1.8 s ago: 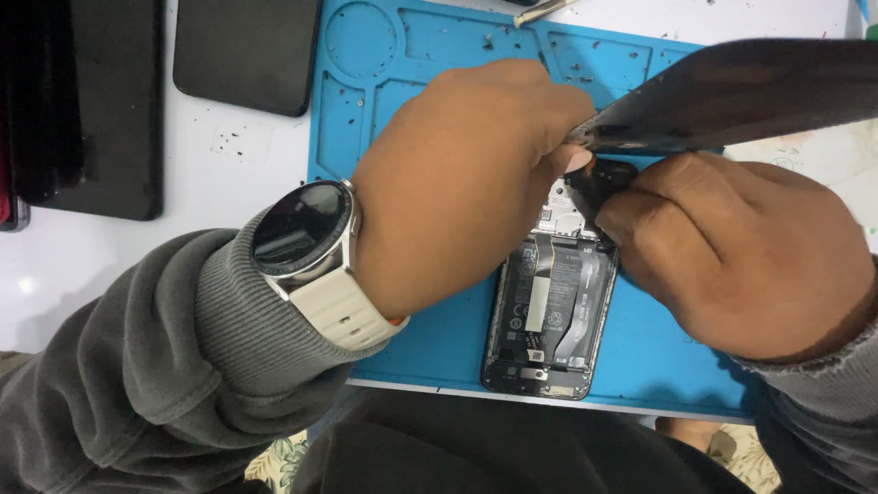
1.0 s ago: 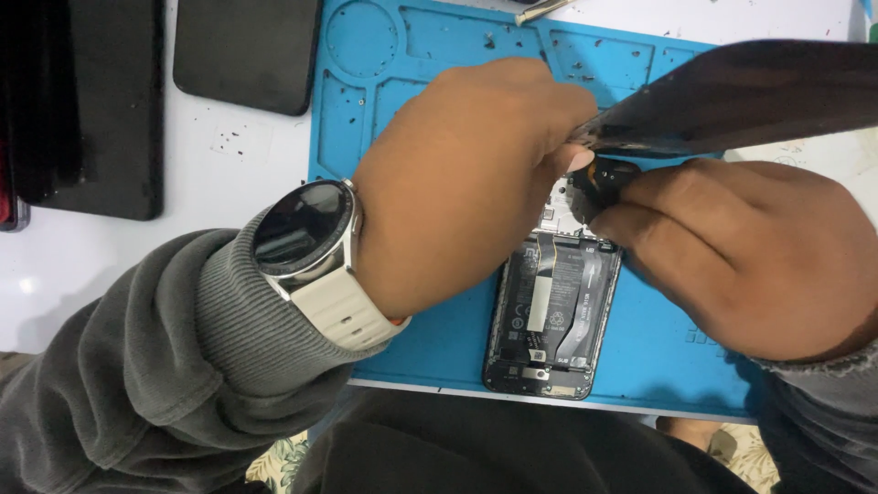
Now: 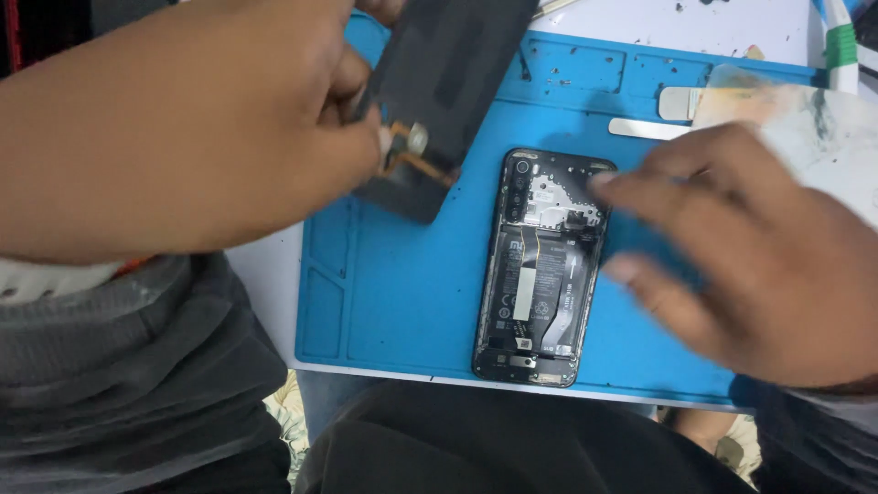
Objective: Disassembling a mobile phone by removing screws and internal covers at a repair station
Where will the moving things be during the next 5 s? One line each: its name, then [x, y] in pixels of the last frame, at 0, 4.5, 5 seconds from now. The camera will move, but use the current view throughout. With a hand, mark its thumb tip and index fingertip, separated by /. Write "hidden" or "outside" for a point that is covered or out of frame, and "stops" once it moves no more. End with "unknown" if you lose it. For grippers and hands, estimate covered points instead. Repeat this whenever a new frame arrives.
black phone back cover: [446, 85] [413, 249] [413, 249]
left hand: [375, 130]/[284, 184] outside/[497, 19] outside/[493, 21]
right hand: [621, 275]/[607, 182] [677, 283]/[635, 237] [697, 243]/[654, 236]

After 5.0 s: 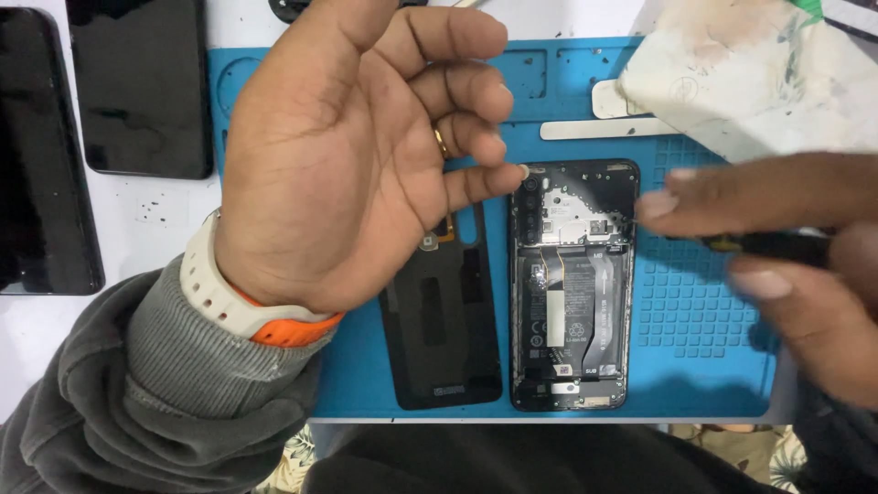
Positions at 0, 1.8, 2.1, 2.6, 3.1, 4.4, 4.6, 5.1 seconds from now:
black and yellow precision screwdriver: [752, 244] [762, 237] [773, 237] [770, 240] [747, 250] [792, 262] [733, 270] [781, 248]
left hand: outside/[496, 45] outside/[501, 42] outside/[505, 41] outside/[508, 34] outside/[511, 35] outside/[518, 50] outside/[523, 52] outside/[531, 56]
right hand: [757, 241]/[701, 234] [755, 252]/[711, 213] [739, 255]/[747, 199] [728, 315]/[786, 228] [721, 337]/[771, 231] [771, 286]/[739, 243] [728, 322]/[731, 256] [773, 260]/[738, 217]

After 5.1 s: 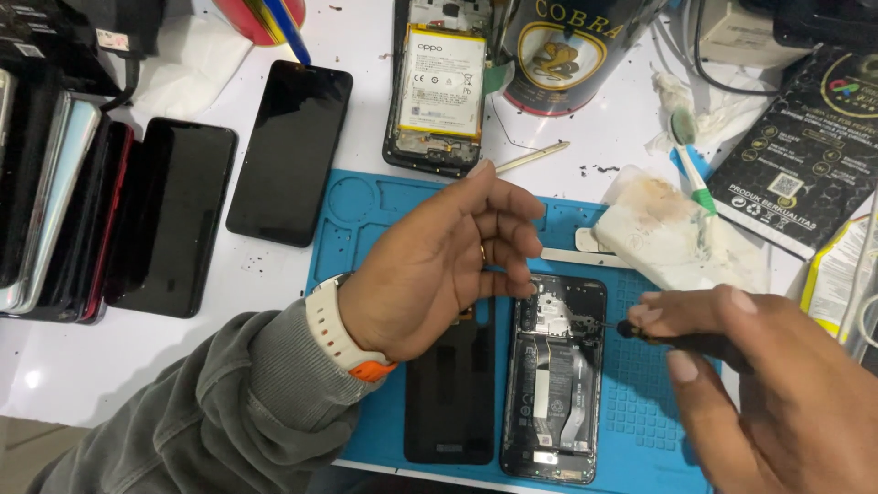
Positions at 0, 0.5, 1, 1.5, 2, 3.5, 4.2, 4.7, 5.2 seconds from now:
black and yellow precision screwdriver: [679, 340] [659, 340] [679, 322] [707, 282] [605, 330] [679, 329] [752, 342] [696, 341] [695, 354]
left hand: [478, 168]/[539, 213] [478, 167]/[540, 212] [480, 169]/[540, 213] [478, 172]/[541, 213] [478, 173]/[538, 216] [545, 294]/[563, 299] [438, 322]/[434, 341] [427, 341]/[423, 358] [531, 294]/[511, 309]
right hand: [675, 348]/[655, 320] [660, 369]/[687, 318] [685, 339]/[687, 293] [699, 318]/[717, 231] [609, 340]/[616, 312] [618, 305]/[634, 292] [773, 301]/[739, 288] [702, 313]/[680, 321] [675, 369]/[703, 362]

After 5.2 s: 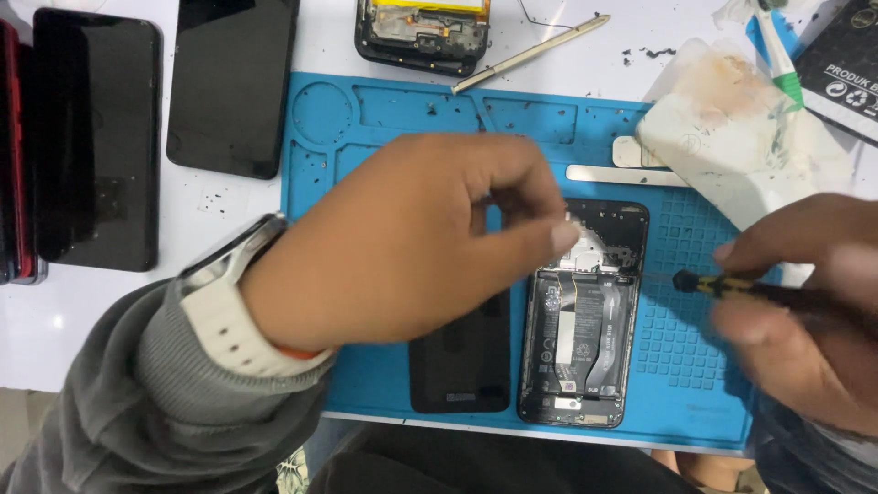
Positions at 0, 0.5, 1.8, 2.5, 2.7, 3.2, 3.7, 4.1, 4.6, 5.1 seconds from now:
black and yellow precision screwdriver: [761, 290] [735, 300] [726, 304] [733, 300] [750, 288] [737, 303] [753, 290] [756, 296] [810, 253] [650, 271]
left hand: [569, 229]/[540, 248] [466, 46]/[511, 90] [482, 55]/[520, 105] [489, 62]/[530, 117] [491, 65]/[533, 117] [492, 67]/[537, 121] [499, 70]/[540, 124] [501, 69]/[543, 126] [507, 74]/[545, 129] [509, 79]/[549, 135]
right hand: [737, 309]/[767, 298] [720, 353]/[731, 301] [720, 329]/[673, 257] [726, 336]/[695, 250] [718, 316]/[688, 264] [707, 332]/[724, 260] [723, 313]/[708, 252] [722, 323]/[718, 257] [798, 245]/[753, 235] [644, 281]/[651, 259]

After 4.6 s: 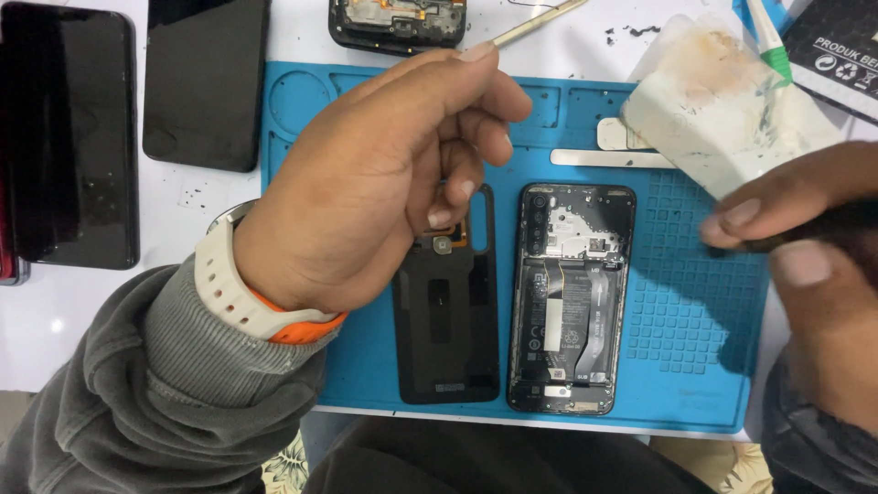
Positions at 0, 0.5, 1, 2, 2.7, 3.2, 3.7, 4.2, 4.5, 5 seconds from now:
black and yellow precision screwdriver: [796, 233] [639, 257] [641, 289] [774, 193] [764, 196] [765, 209] [779, 221] [789, 210] [781, 224] [780, 209]
left hand: [477, 55]/[521, 113] [477, 60]/[524, 118] [572, 218]/[606, 227] [474, 301]/[454, 313] [552, 222]/[524, 253] [549, 155]/[541, 192] stops
right hand: [783, 225]/[739, 217] [633, 267]/[640, 245] [642, 292]/[644, 269] [852, 176]/[786, 160] [762, 191]/[750, 164] [708, 226]/[719, 167] [697, 232]/[804, 151] [731, 215]/[736, 180] [709, 222]/[766, 176] [747, 211]/[741, 181]

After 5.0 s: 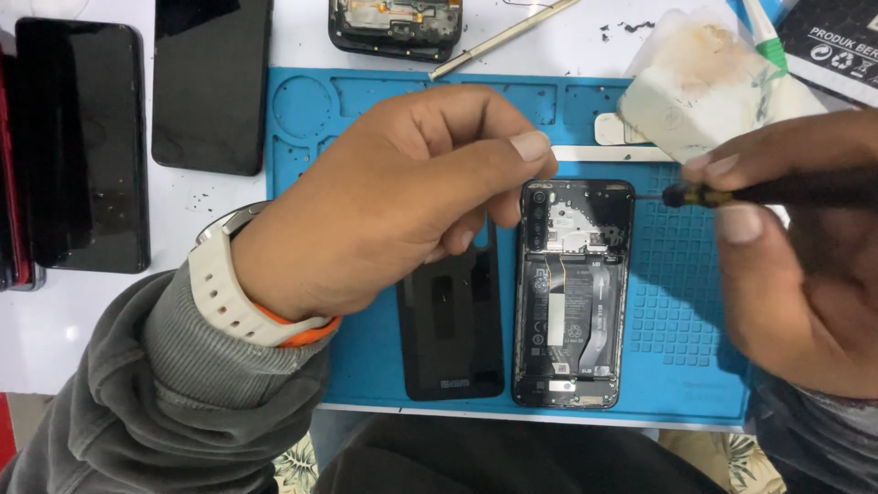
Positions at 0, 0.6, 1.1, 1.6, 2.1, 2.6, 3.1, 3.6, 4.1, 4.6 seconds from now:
black and yellow precision screwdriver: [768, 193] [770, 198] [774, 172] [830, 165] [648, 189] [649, 181] [638, 173] [661, 171] [670, 174] [662, 172]
opened phone with exposed black battery: [572, 294] [572, 294] [572, 294] [572, 294] [572, 294] [560, 292] stops
left hand: [538, 147]/[532, 181] [543, 147]/[533, 185] [541, 148]/[533, 181] [542, 150]/[533, 181] [537, 149]/[525, 184] [535, 146]/[520, 189] [535, 151]/[524, 188] [545, 170]/[521, 211] [548, 172]/[524, 214] [551, 183]/[556, 217]
right hand: [736, 197]/[730, 167] [719, 205]/[755, 153] [772, 167]/[750, 141] [788, 162]/[811, 87] [640, 198]/[653, 173] [655, 199]/[669, 172] [655, 199]/[689, 182] [665, 198]/[683, 178] [656, 199]/[672, 177] [647, 190]/[662, 180]

